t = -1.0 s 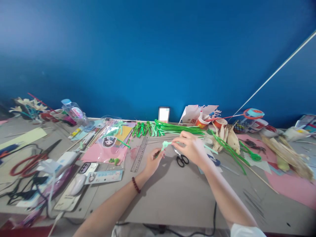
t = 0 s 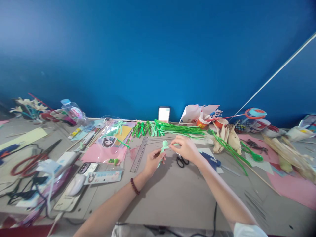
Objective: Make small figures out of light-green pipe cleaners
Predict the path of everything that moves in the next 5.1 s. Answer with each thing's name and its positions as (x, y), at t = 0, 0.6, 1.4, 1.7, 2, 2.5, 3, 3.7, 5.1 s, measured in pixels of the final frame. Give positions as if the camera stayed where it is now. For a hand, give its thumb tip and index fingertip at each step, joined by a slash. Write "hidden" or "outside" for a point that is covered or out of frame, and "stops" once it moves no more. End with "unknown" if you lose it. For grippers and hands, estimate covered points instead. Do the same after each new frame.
light-green pipe cleaner figure: (163, 149) (162, 149) (162, 148) (162, 148) (169, 152) (167, 154) (160, 145) (157, 145) (155, 145)
long light-green pipe cleaner: (175, 145) (174, 146) (174, 145) (175, 144) (177, 144) (189, 139) (184, 147) (186, 143) (184, 143)
left hand: (167, 153)/(166, 153) (165, 151)/(163, 152) (161, 149)/(163, 153) (161, 149)/(163, 153) (166, 154)/(167, 160) (165, 157)/(167, 159) (158, 147)/(159, 150) (158, 146)/(159, 146) (155, 145)/(157, 147)
right hand: (170, 145)/(170, 147) (171, 146)/(171, 148) (171, 145)/(171, 148) (170, 144)/(171, 146) (171, 144)/(171, 147) (165, 150)/(168, 152) (161, 154)/(162, 159) (165, 144)/(164, 146) (162, 149)/(161, 151)

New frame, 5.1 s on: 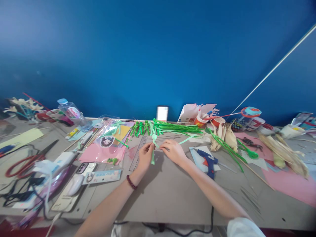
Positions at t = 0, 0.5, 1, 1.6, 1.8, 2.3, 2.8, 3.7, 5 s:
light-green pipe cleaner figure: (154, 144) (159, 146) (159, 145) (160, 148) (160, 148) (162, 150) (160, 148) stops
long light-green pipe cleaner: (183, 142) (186, 141) (166, 144) (187, 137) stops
left hand: (154, 144)/(156, 146) (160, 148)/(161, 149) (160, 146)/(159, 143) (160, 148)/(158, 148) (160, 148)/(158, 149) (162, 151)/(162, 148) (159, 148)/(159, 148) (158, 146)/(159, 146) (158, 146)/(157, 145)
right hand: (161, 148)/(159, 149) (165, 143)/(163, 144) (166, 141)/(165, 143) (166, 144)/(165, 145) stops

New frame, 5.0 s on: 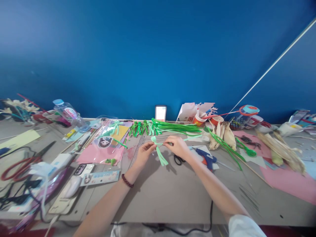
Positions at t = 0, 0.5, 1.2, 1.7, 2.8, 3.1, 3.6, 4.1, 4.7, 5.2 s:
light-green pipe cleaner figure: (157, 147) (156, 146) (157, 147) (160, 151) (157, 145) (157, 146) (159, 149) (156, 137) (157, 149) (158, 149)
long light-green pipe cleaner: (186, 139) (185, 139) (186, 138) (187, 136) (182, 143) (187, 140) (188, 136) (164, 139) (187, 138) (152, 148)
left hand: (157, 146)/(155, 145) (156, 145)/(154, 145) (158, 146)/(156, 145) (160, 150)/(161, 149) (156, 145)/(155, 145) (157, 146)/(156, 147) (159, 149)/(158, 149) (152, 145)/(149, 139) (162, 151)/(159, 146) unknown
right hand: (164, 144)/(163, 145) (164, 144)/(163, 146) (164, 142)/(163, 144) (164, 142)/(163, 143) (161, 150)/(158, 152) (164, 146)/(162, 149) (165, 141)/(164, 143) (167, 141)/(164, 143) (163, 147)/(161, 147) (167, 145)/(161, 144)

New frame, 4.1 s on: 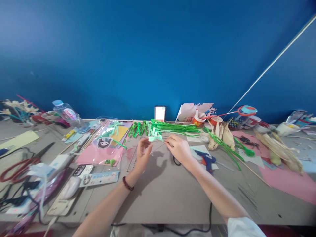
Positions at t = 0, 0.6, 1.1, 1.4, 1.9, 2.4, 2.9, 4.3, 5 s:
light-green pipe cleaner figure: (156, 138) (157, 150) (158, 149) (158, 148) (161, 149) (161, 151) (159, 149) (164, 146) (160, 152)
long light-green pipe cleaner: (164, 139) (187, 138) (152, 148) (132, 154) (130, 173) (129, 170) (136, 142) (151, 169) (147, 130)
left hand: (152, 145)/(148, 139) (161, 151)/(158, 146) unknown
right hand: (166, 141)/(164, 143) (163, 147)/(160, 147) (166, 146)/(161, 144) (162, 146)/(159, 145) (162, 147)/(161, 149) (161, 148)/(160, 150) (161, 149)/(159, 150) (164, 144)/(164, 145) (160, 151)/(159, 152)

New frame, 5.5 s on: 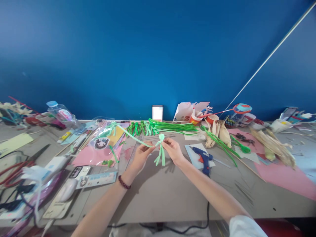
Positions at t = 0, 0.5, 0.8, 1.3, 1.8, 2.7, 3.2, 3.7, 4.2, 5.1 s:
long light-green pipe cleaner: (135, 138) (128, 153) (130, 142) (131, 152) (126, 141) (138, 139) (136, 138) (147, 140) (148, 152) (144, 151)
left hand: (155, 147)/(153, 148) (153, 147)/(153, 149) (151, 144)/(149, 145) (155, 148)/(152, 151) (152, 146)/(152, 147) (151, 145)/(151, 146) (152, 145)/(151, 147) (147, 142)/(137, 136) (157, 151)/(159, 152) (154, 148)/(156, 149)
right hand: (161, 142)/(162, 143) (163, 147)/(160, 148) (161, 148)/(159, 149) (162, 142)/(163, 143) (162, 147)/(161, 148) (161, 146)/(161, 145) (160, 146)/(159, 147) (162, 143)/(164, 145) stops

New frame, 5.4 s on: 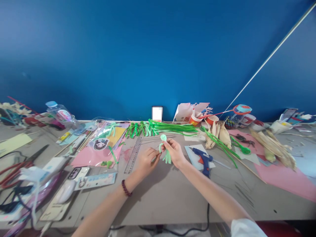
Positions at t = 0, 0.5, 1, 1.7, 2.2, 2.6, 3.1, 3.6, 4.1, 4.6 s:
left hand: (160, 156)/(162, 156) (150, 149)/(153, 148) (158, 154)/(160, 155) (148, 147)/(152, 146) (159, 156)/(161, 158) (151, 150)/(154, 148) (156, 153)/(159, 155) (155, 154)/(158, 153) (152, 150)/(156, 150) (154, 150)/(155, 144)

